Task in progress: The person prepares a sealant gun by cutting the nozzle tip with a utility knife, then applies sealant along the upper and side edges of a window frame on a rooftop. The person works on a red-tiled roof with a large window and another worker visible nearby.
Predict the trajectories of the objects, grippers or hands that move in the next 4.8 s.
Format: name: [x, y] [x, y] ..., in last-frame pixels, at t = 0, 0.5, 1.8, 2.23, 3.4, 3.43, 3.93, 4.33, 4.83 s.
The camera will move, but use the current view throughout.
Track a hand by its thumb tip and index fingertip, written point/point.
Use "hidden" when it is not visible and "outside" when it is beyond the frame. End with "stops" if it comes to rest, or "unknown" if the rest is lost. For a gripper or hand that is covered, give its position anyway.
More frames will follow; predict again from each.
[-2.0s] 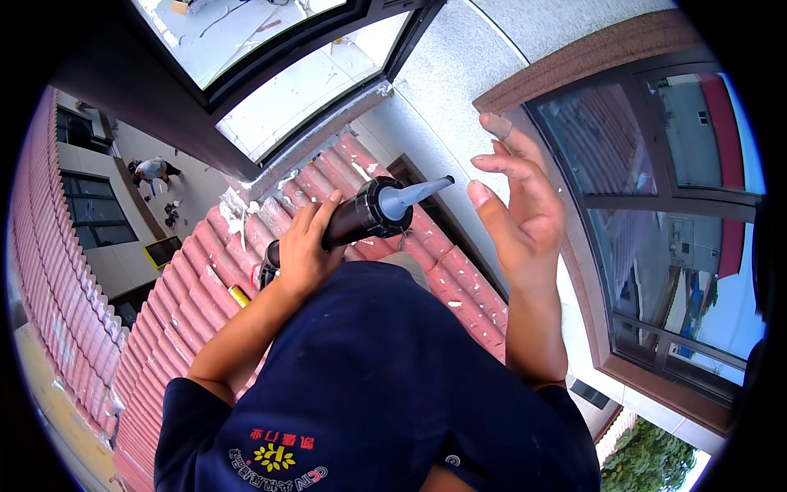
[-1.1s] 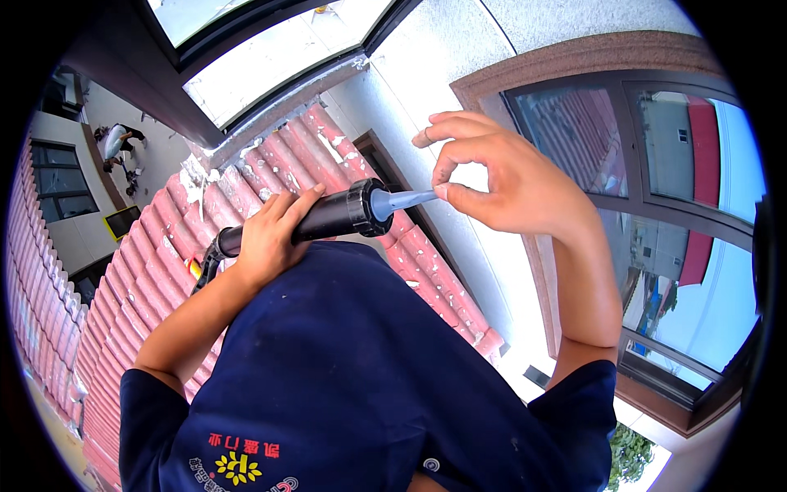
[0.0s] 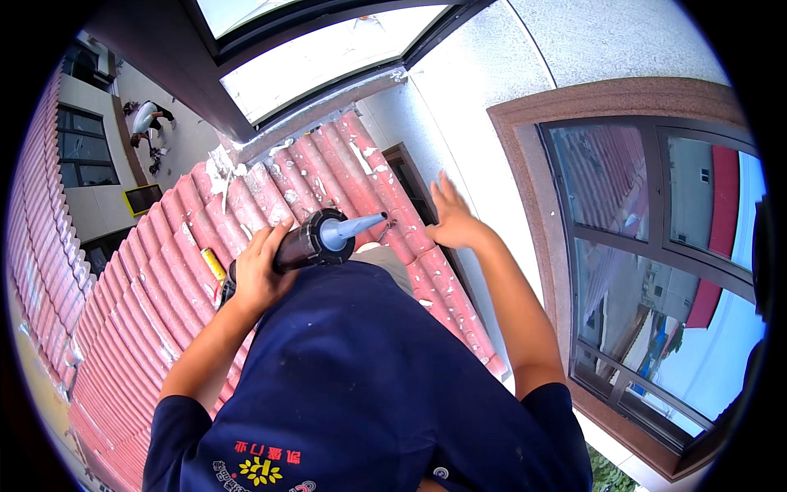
black sealant gun with blue nozzle: [298, 247] [284, 233] [317, 249] [298, 289] [318, 298] [318, 297] [315, 265] [307, 224] [253, 246]
left hand: [297, 263]/[288, 217] [289, 251]/[269, 208] [310, 274]/[314, 242] [299, 316]/[294, 302] [324, 317]/[314, 305] [322, 317]/[313, 304] [310, 292]/[308, 266] [323, 252]/[319, 224] [259, 269]/[271, 238]
right hand: [430, 222]/[432, 184] [484, 199]/[447, 185] [425, 316]/[436, 310] [407, 290]/[416, 278] [429, 280]/[418, 273] [432, 279]/[421, 271] [441, 252]/[433, 255] [367, 228]/[362, 196] [353, 61]/[378, 43]

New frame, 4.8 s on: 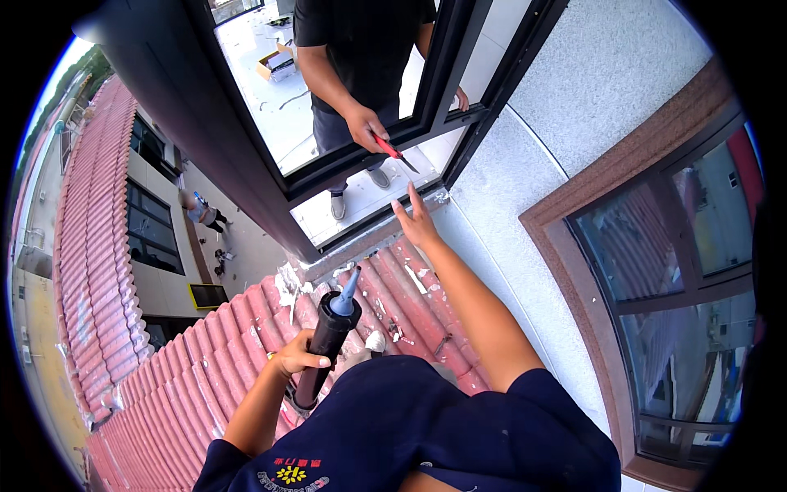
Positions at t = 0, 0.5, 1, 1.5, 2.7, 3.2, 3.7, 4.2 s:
black sealant gun with blue nozzle: [323, 348] [315, 358] [341, 342] [399, 321] [504, 377] [537, 410] [530, 419] [504, 431]
red utility knife: [391, 150] [414, 173] [465, 279] [487, 320] [525, 377] [547, 387] [575, 404] [563, 432]
left hand: [327, 365]/[337, 344] [308, 361]/[329, 354] [329, 355]/[355, 344] [379, 328]/[412, 323] [516, 389]/[508, 339] [548, 419]/[533, 389] [542, 422]/[532, 412] [522, 438]/[507, 426]
right hand: [393, 204]/[411, 184] [422, 166]/[421, 163] [458, 263]/[445, 263] [421, 341]/[443, 283] [511, 401]/[523, 349] [540, 403]/[527, 395] [572, 411]/[553, 415] [557, 442]/[552, 422]

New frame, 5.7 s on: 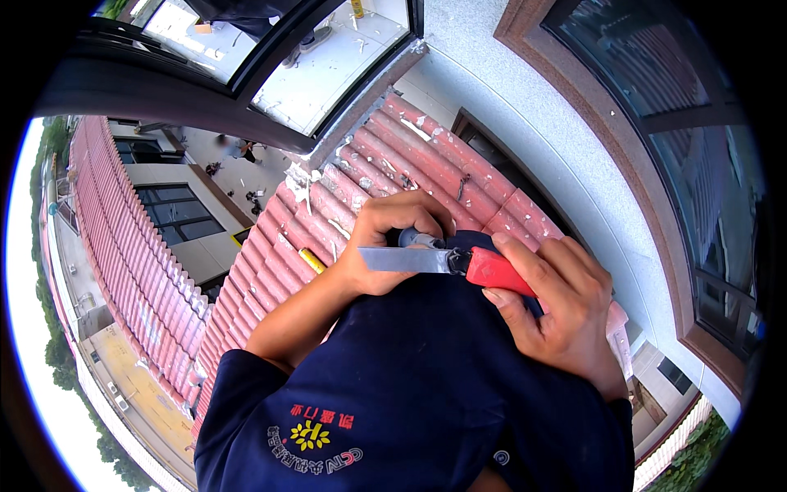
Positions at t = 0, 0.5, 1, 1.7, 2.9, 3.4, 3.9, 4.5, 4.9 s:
black sealant gun with blue nozzle: [413, 241] [406, 257] [404, 264] [403, 261] [376, 277] [355, 262] [363, 265] [362, 275] [359, 290]
red utility knife: [473, 264] [466, 281] [470, 291] [465, 282] [497, 241] [421, 294] [425, 294] [423, 301] [417, 317]
left hand: [441, 266]/[431, 243] [436, 277]/[427, 258] [430, 284]/[423, 264] [437, 281]/[427, 262] [403, 299]/[403, 279] [378, 281]/[381, 266] [382, 290]/[386, 270] [390, 299]/[387, 278] [391, 308]/[384, 289]
right hand: [496, 292]/[507, 237] [487, 309]/[501, 256] [483, 316]/[499, 263] [483, 310]/[499, 255] [511, 274]/[523, 230] [454, 315]/[452, 247] [457, 317]/[459, 258] [450, 326]/[459, 268] [445, 341]/[450, 281]

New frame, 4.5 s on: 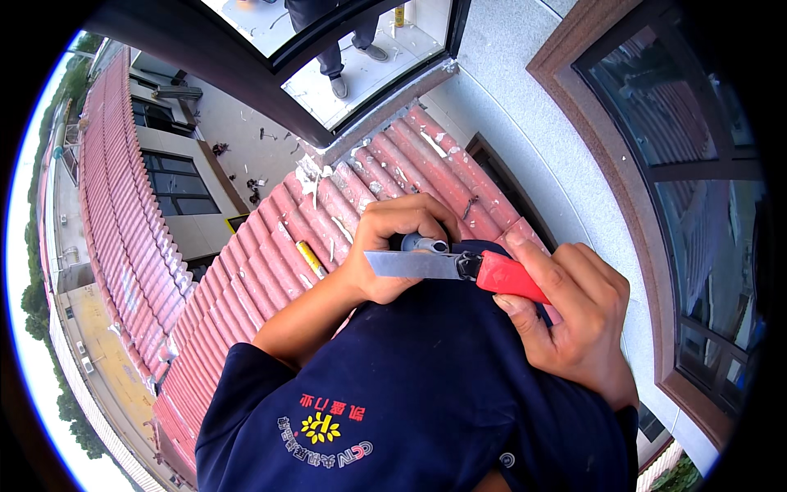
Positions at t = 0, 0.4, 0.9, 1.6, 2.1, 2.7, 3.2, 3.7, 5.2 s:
black sealant gun with blue nozzle: [416, 244] [409, 258] [401, 265] [398, 288] [405, 245] [419, 235] [433, 255] [447, 252] [458, 260]
red utility knife: [482, 269] [475, 284] [466, 290] [498, 238] [550, 227] [568, 215] [512, 272] [510, 271] [570, 217]
left hand: [446, 267]/[435, 253] [443, 278]/[431, 263] [431, 283]/[425, 268] [424, 310]/[422, 285] [424, 252]/[428, 245] [436, 193]/[444, 215] [461, 277]/[440, 270] [464, 285]/[447, 271] [477, 295]/[447, 277]
right hand: [503, 297]/[521, 240] [497, 311]/[514, 250] [487, 316]/[504, 258] [506, 287]/[521, 234] [549, 261]/[561, 217] [569, 253]/[557, 218] [526, 297]/[524, 247] [522, 294]/[518, 246] [511, 283]/[497, 265]

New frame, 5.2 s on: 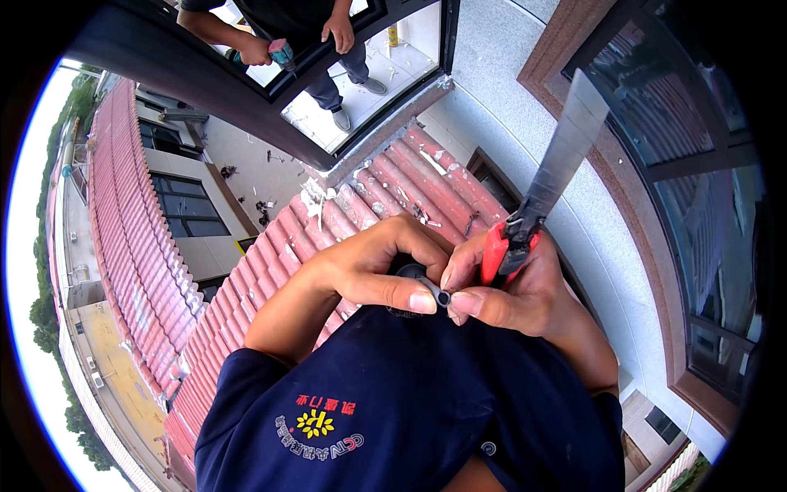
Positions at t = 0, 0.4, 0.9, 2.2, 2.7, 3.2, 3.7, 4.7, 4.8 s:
black sealant gun with blue nozzle: [416, 280] [419, 280] [430, 275] [428, 256] [398, 222] [311, 154] [276, 137] [344, 179] [353, 187]
red utility knife: [519, 234] [521, 230] [514, 222] [542, 182] [517, 238] [499, 230] [483, 213] [476, 240] [481, 253]
left hand: [428, 312]/[411, 295] [432, 312]/[421, 299] [448, 306]/[430, 297] [461, 270]/[436, 273] [420, 240]/[409, 240] [333, 144]/[336, 124] [284, 123]/[284, 99] [352, 188]/[370, 170] [360, 199]/[380, 181]
right hand: [460, 301]/[447, 284] [464, 303]/[457, 289] [479, 295]/[477, 287] [516, 208]/[515, 215] [514, 262]/[515, 264] [511, 259]/[513, 260] [503, 243]/[509, 253] [495, 277]/[504, 283] [494, 288]/[502, 296]

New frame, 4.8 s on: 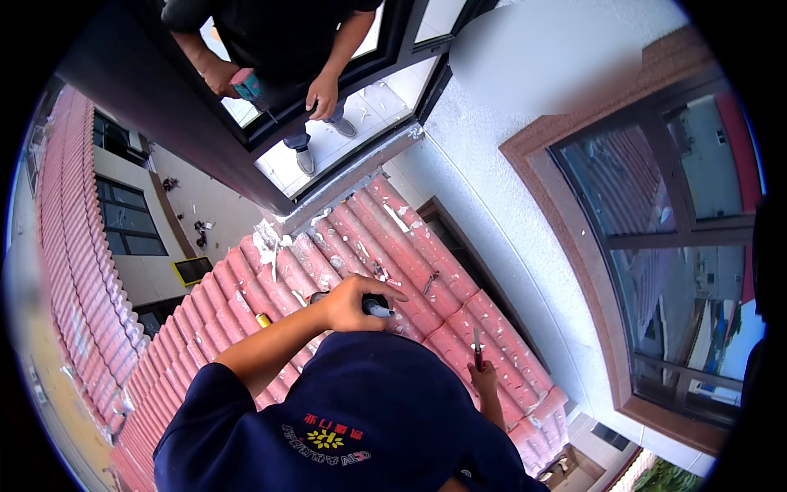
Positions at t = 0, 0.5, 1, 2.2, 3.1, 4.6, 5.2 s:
black sealant gun with blue nozzle: [373, 306] [434, 356] [461, 353] [334, 321] [371, 276] [576, 424] [591, 434]
red utility knife: [478, 355] [441, 405] [447, 397] [392, 281] [368, 264] [368, 264] hidden
left hand: [383, 322]/[402, 302] [433, 367]/[447, 360] [464, 364]/[472, 358] [346, 325]/[345, 320] [381, 284]/[380, 278] [634, 377]/[628, 383] [618, 416]/[606, 415]
right hand: [470, 364]/[476, 369] [448, 413]/[442, 418] [447, 404]/[447, 409] [399, 279]/[400, 277] [408, 337]/[415, 339] [514, 467]/[505, 465] [549, 475]/[539, 474]

